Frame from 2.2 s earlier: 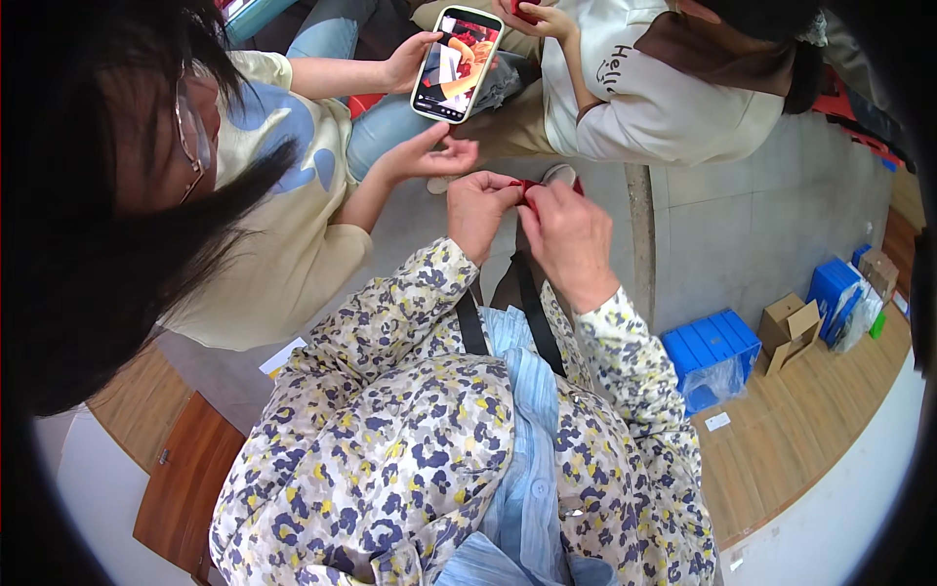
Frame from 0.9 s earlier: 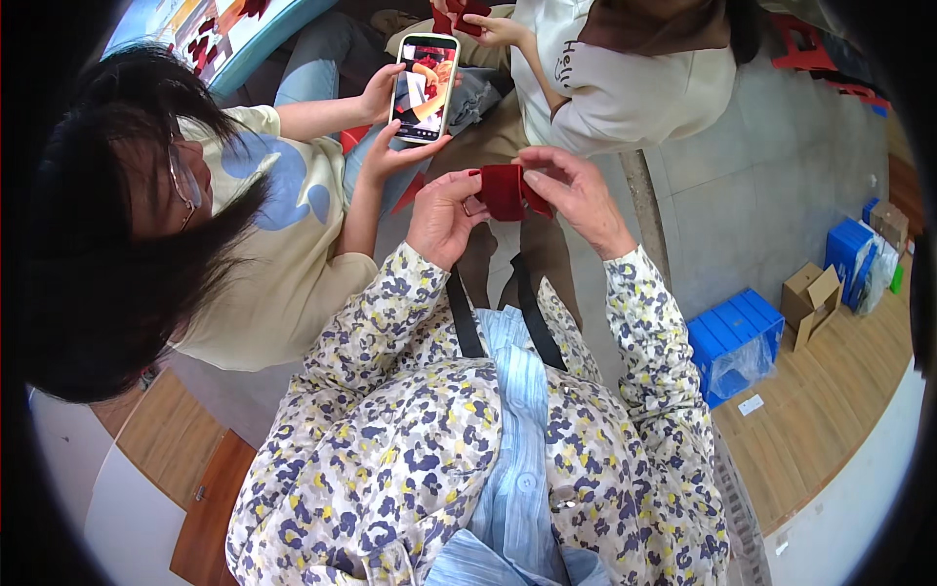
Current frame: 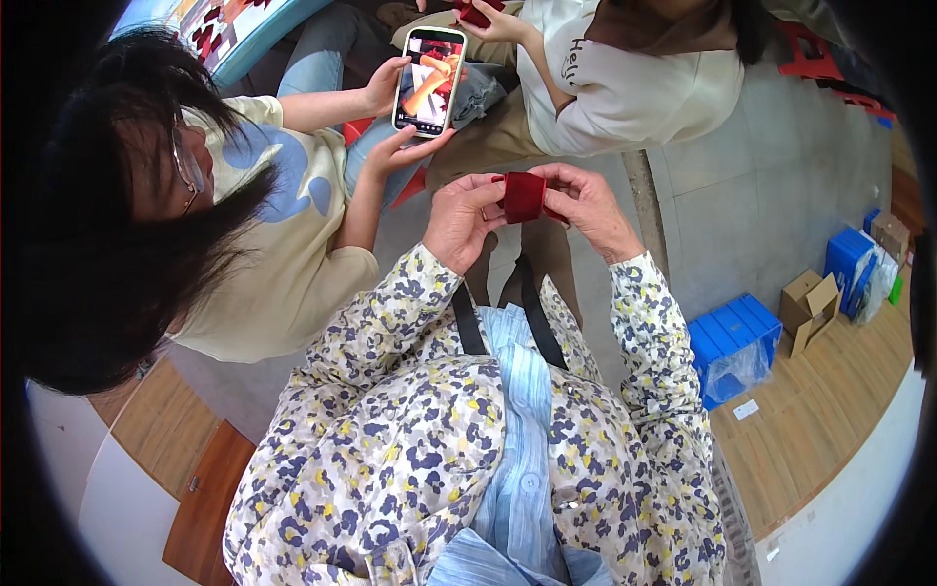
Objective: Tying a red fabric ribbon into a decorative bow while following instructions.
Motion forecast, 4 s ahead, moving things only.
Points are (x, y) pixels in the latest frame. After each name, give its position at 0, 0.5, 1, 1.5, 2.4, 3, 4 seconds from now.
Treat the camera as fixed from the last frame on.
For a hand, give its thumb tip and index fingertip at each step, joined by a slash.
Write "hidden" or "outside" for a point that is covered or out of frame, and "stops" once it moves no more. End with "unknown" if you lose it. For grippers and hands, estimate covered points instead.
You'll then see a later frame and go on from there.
red velvet ribbon: (524, 198) (513, 204) (513, 213) (489, 220) (498, 207) (489, 211) (450, 222)
left hand: (498, 184)/(500, 178) (490, 190)/(490, 188) (491, 200)/(490, 200) (471, 203)/(473, 200) (483, 193)/(485, 187) (474, 197)/(475, 191) (430, 216)/(428, 206)
right hand: (541, 194)/(528, 180) (528, 200)/(515, 186) (522, 212)/(511, 196) (495, 217)/(485, 202) (499, 198)/(491, 186) (485, 206)/(478, 199) (440, 218)/(440, 215)

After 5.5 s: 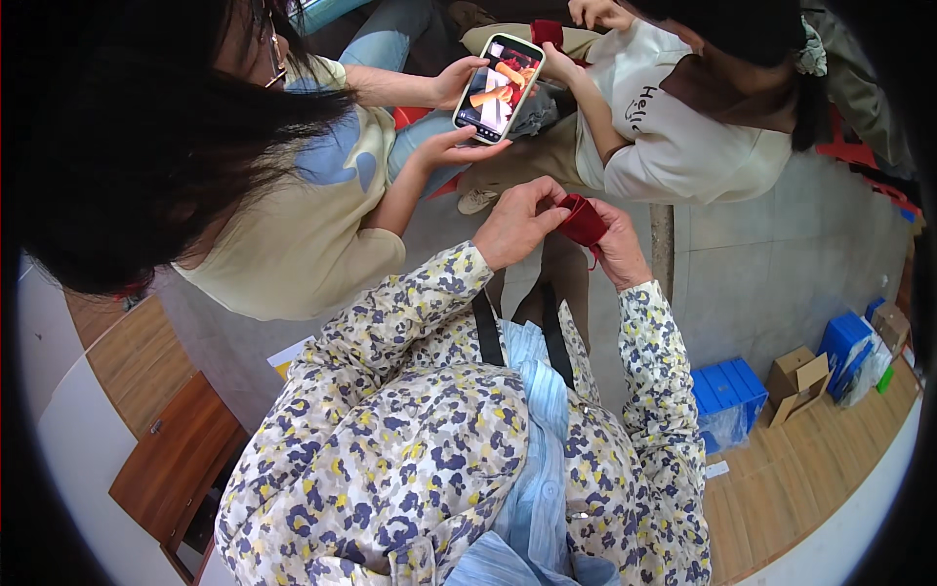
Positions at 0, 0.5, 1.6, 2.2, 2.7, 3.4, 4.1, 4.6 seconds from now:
red velvet ribbon: (583, 221) (584, 217) (628, 206) (651, 226) (653, 223) (647, 209) stops
left hand: (563, 214)/(559, 210) (565, 209)/(561, 203) (611, 234)/(609, 220) (645, 249)/(649, 233) (659, 227)/(661, 214) (656, 195)/(642, 187) (657, 188)/(645, 184) (658, 176)/(642, 179)
right hand: (575, 219)/(568, 205) (577, 215)/(568, 200) (632, 202)/(624, 182) (642, 214)/(633, 207) (646, 219)/(636, 219) (644, 218)/(629, 207) stops

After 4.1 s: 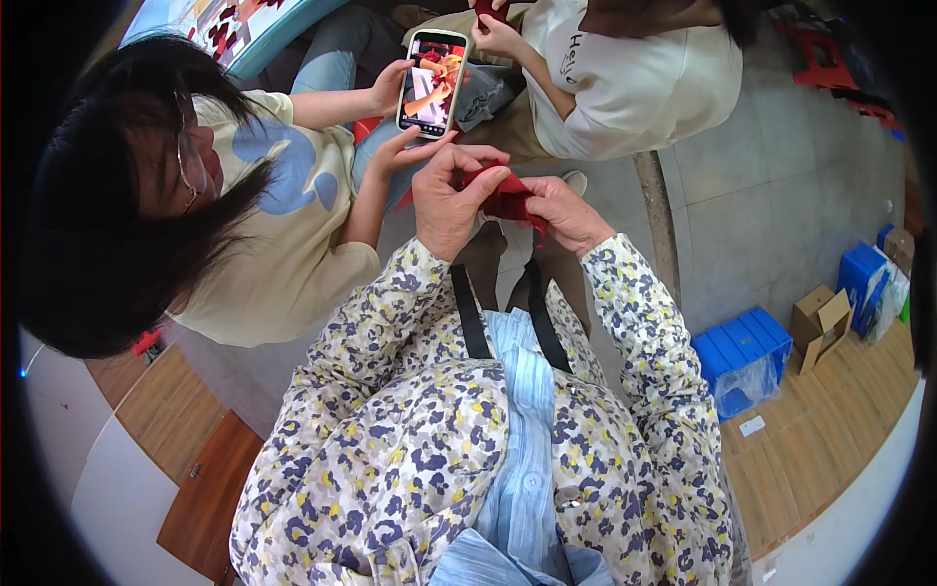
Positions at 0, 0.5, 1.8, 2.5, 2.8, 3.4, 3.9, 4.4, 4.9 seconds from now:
red velvet ribbon: (507, 195) (507, 197) (496, 185) (487, 165) (443, 170) (438, 187) stops
left hand: (502, 169)/(485, 171) (501, 155)/(480, 165) (475, 171)/(484, 150) (443, 191)/(443, 203) (423, 198)/(425, 181) (420, 214)/(416, 215) (420, 193)/(423, 177) (424, 176)/(435, 161) (430, 171)/(435, 143)
right hand: (516, 204)/(498, 198) (518, 200)/(500, 198) (514, 182)/(492, 184) (481, 165)/(480, 146) (438, 174)/(439, 156) (441, 182)/(436, 167) (424, 199)/(420, 188) (444, 202)/(436, 192) (441, 211)/(436, 197)

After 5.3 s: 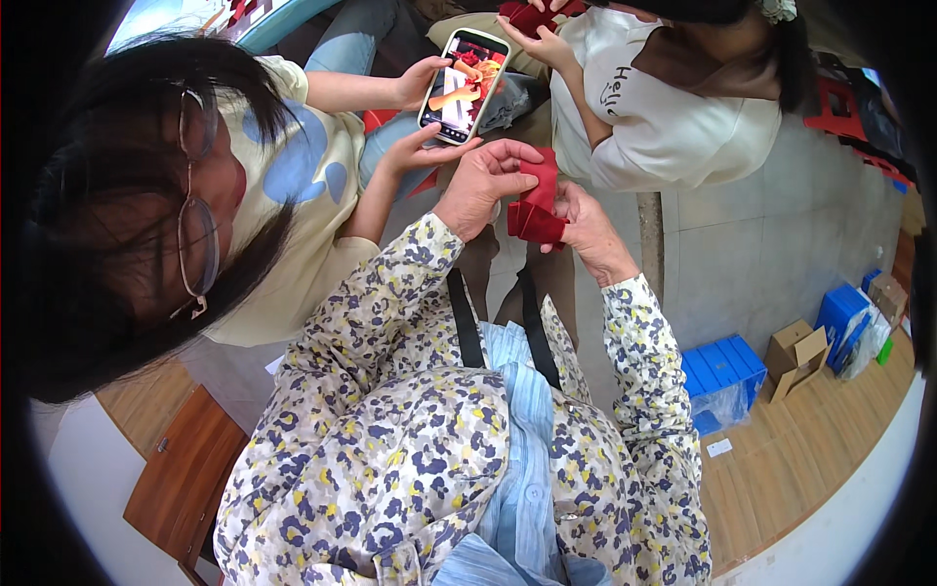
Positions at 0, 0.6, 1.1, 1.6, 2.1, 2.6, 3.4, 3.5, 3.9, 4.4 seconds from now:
red velvet ribbon: (536, 202) (537, 207) (527, 217) (544, 205) (534, 210) (526, 216) (569, 180) (570, 183) (572, 186) (573, 197)
left hand: (535, 183)/(537, 157) (541, 190)/(539, 145) (507, 182)/(507, 165) (502, 183)/(502, 167) (511, 204)/(521, 214) (497, 215)/(508, 223) (499, 186)/(507, 200) (496, 183)/(505, 195) (482, 164)/(489, 171) (489, 173)/(497, 175)
right hand: (535, 224)/(535, 197) (536, 223)/(530, 213) (533, 226)/(531, 188) (553, 208)/(544, 187) (545, 209)/(536, 193) (533, 213)/(523, 196) (564, 197)/(550, 178) (563, 196)/(549, 178) (572, 198)/(558, 178) (575, 209)/(562, 191)

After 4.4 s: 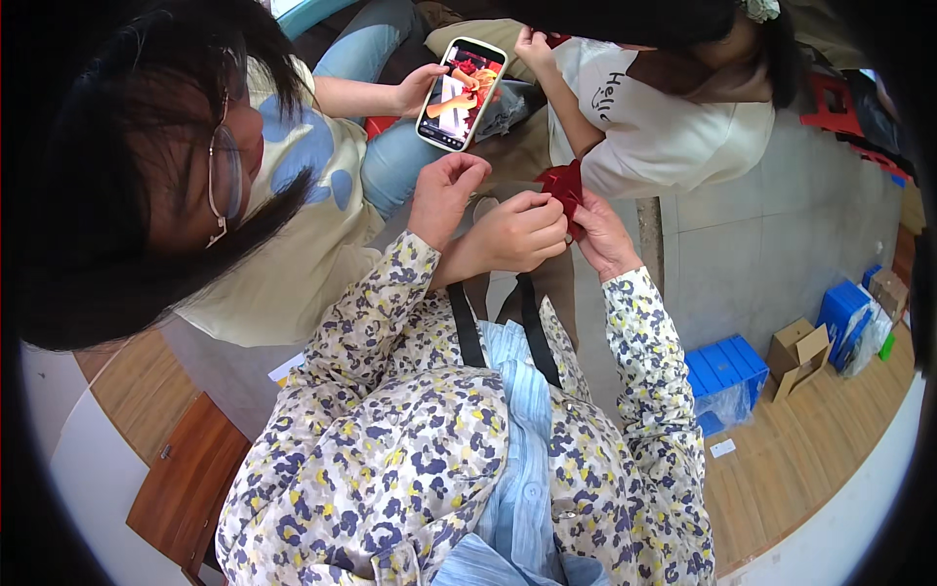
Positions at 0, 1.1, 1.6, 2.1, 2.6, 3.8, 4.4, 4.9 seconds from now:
left hand: (480, 166)/(487, 169) (548, 192)/(540, 184) (548, 190)/(545, 178) (547, 187)/(542, 182) (548, 184)/(542, 179) (554, 195)/(547, 193) (550, 213)/(547, 204) (549, 200)/(543, 197)

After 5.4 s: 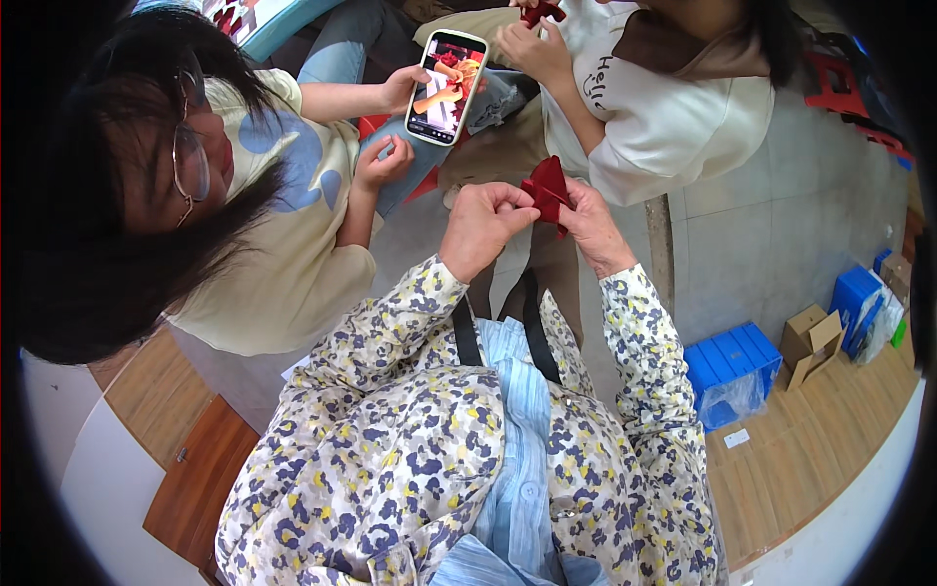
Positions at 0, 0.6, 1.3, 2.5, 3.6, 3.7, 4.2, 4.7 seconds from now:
red velvet ribbon: (548, 190) (532, 213) (589, 204) (590, 218) (576, 212) (578, 211) (573, 215) (564, 217)
left hand: (525, 213)/(524, 207) (517, 208)/(517, 205) (585, 191)/(588, 187) (561, 198)/(562, 188) (551, 219)/(563, 213) (552, 218)/(566, 210) (550, 221)/(560, 209) (541, 228)/(549, 217)
right hand: (537, 201)/(528, 190) (537, 228)/(521, 216) (599, 222)/(589, 217) (597, 223)/(575, 219) (576, 212)/(559, 207) (577, 211)/(560, 206) (574, 213)/(558, 207) (565, 215)/(547, 209)

